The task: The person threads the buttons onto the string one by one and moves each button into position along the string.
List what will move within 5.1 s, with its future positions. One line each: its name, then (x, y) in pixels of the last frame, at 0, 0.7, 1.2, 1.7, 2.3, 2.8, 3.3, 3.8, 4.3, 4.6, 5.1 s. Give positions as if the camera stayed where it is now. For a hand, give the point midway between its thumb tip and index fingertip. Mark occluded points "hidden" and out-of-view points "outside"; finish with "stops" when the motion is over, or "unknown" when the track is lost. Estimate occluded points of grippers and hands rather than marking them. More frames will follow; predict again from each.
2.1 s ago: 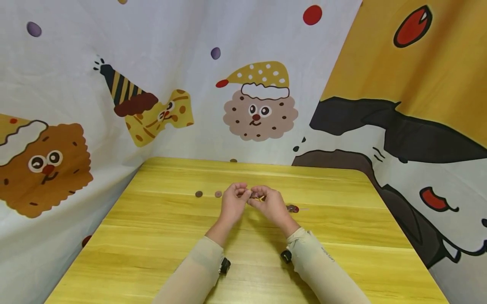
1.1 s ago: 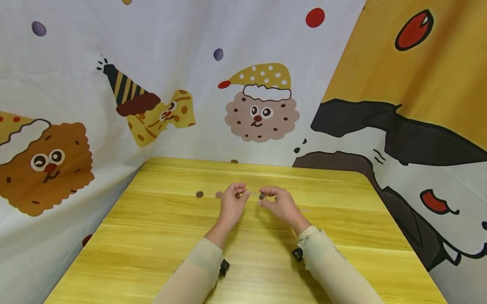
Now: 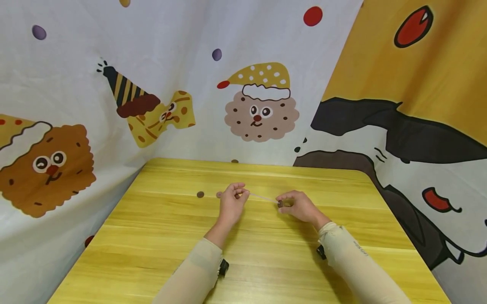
thin pale string: (265, 199) (267, 199) (267, 200) (268, 201) (255, 196) (251, 194) stops
left hand: (248, 189) (247, 189) (245, 189) (247, 189) (247, 189) (248, 189) (248, 189) (241, 187) (219, 188) (220, 193) (221, 196)
right hand: (279, 206) (284, 209) (287, 209) (293, 190) (258, 193) (253, 195) stops

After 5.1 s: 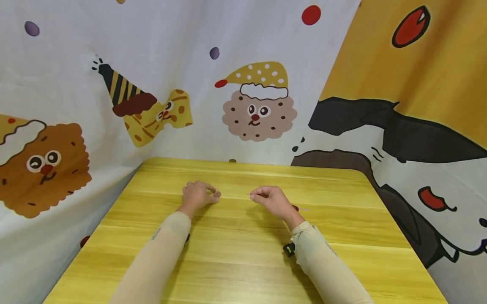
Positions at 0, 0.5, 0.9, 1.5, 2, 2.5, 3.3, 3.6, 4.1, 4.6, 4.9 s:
light brown button: (218, 194) (219, 194) (219, 195) (221, 191) (231, 186) (237, 187) (243, 185) (246, 184) (248, 184) stops
left hand: (218, 196) (220, 196) (221, 196) (222, 192) (234, 188) (240, 188) (244, 186) (246, 187) (248, 188) stops

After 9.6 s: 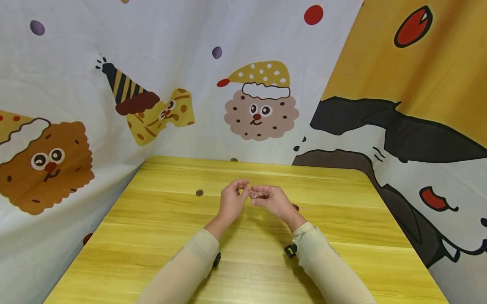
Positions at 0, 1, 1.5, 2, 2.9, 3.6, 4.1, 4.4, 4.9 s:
thin pale string: (251, 191) (259, 194) (263, 196) (264, 197) stops
light brown button: (253, 194) (267, 196) (276, 200) (283, 205) stops
right hand: (252, 195) (264, 196) (275, 201) (282, 207) (282, 206) (302, 184) (275, 185) (267, 183) (264, 182)

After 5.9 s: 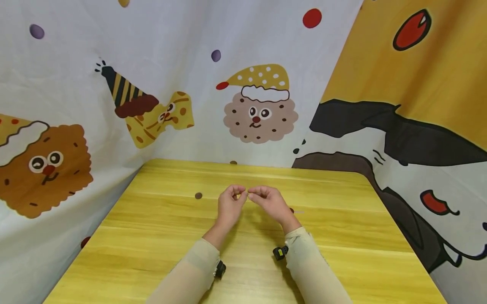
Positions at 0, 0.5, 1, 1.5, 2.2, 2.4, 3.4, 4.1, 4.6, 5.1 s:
left hand: (247, 192) (247, 192) (248, 192) (221, 193) (201, 196) stops

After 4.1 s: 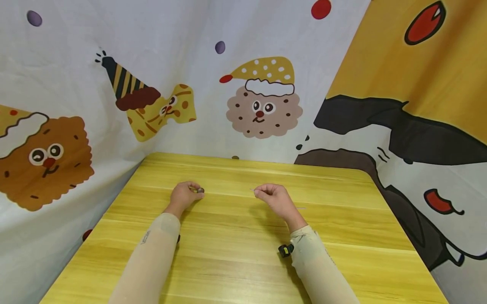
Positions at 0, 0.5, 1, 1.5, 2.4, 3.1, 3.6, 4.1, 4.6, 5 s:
dark brown button: (201, 191) (201, 191) (202, 190) (203, 190) (223, 183) (236, 181) (245, 181) (247, 180) (250, 181) (251, 182)
left hand: (202, 193) (202, 192) (202, 193) (203, 192) (222, 184) (235, 183) (244, 183) (246, 183) stops

